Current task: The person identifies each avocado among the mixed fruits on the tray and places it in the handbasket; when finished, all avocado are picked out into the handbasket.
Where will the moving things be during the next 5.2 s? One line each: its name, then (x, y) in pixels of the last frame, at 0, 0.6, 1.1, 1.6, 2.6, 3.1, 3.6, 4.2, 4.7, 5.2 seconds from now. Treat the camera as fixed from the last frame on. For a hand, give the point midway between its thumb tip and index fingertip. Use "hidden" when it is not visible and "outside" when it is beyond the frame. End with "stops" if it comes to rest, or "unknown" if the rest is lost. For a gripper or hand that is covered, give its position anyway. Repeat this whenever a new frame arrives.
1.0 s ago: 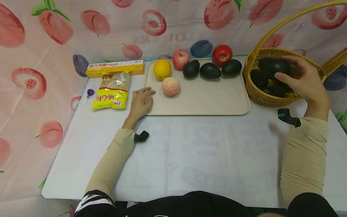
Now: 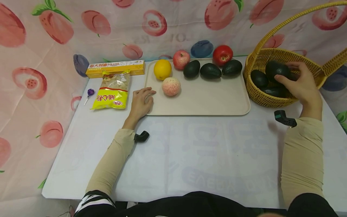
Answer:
dark green avocado: (279, 72) (280, 73) (281, 75) (280, 78) (277, 79) stops
right hand: (283, 70) (282, 71) (282, 74) (281, 75) (283, 71) (279, 67) (270, 68) (258, 72) (244, 74) (229, 76)

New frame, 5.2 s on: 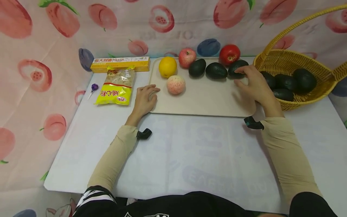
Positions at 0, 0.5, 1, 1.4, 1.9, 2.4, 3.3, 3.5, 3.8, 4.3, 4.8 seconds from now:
dark green avocado: (238, 69) (238, 70) (237, 70) (237, 71) (232, 78) (232, 78) (253, 75) (262, 73) (275, 71) (282, 69) (283, 68)
right hand: (236, 76) (233, 71) (232, 71) (232, 72) (227, 79) (228, 79) (255, 74) (265, 73) (279, 69) (285, 67) (285, 66)

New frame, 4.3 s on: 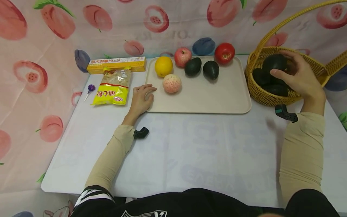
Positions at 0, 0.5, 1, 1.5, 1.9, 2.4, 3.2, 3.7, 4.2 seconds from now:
dark green avocado: (275, 65) (276, 65) (277, 63) (275, 62) (275, 62) (273, 63) (273, 65) (269, 64) (265, 63)

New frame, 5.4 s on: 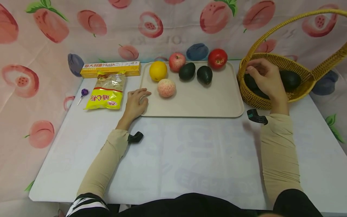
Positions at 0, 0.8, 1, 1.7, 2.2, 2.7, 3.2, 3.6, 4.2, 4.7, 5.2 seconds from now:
dark green avocado: (204, 75) (204, 75) (204, 75) (204, 75) (204, 75) (205, 78) (209, 82) (216, 78) (225, 75) (235, 74) (248, 75)
right hand: (247, 67) (230, 71) (226, 72) (210, 75) (203, 75) (206, 76) (209, 79) (214, 75) (224, 74) (235, 73) (248, 74)

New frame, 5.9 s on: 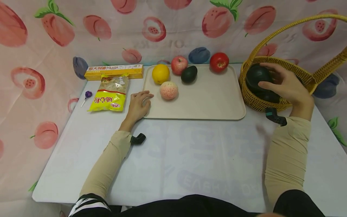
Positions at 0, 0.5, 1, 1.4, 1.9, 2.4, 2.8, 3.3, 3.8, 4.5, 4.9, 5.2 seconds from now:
dark green avocado: (259, 77) (267, 76) (278, 77) (287, 78) (292, 81) (293, 86) (291, 88) (287, 93) (287, 94) (287, 97) stops
right hand: (260, 76) (268, 74) (280, 73) (288, 73) (295, 76) (291, 80) (291, 84) (281, 86) (283, 83) (281, 78) (265, 84) (251, 84)

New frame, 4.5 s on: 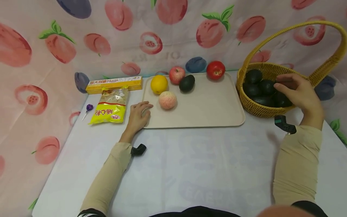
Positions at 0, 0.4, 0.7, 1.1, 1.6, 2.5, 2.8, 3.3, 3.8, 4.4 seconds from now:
right hand: (275, 82) (260, 89) (247, 89) (231, 92) (216, 93) (204, 88) (200, 84) (195, 81) (189, 81) (189, 82)

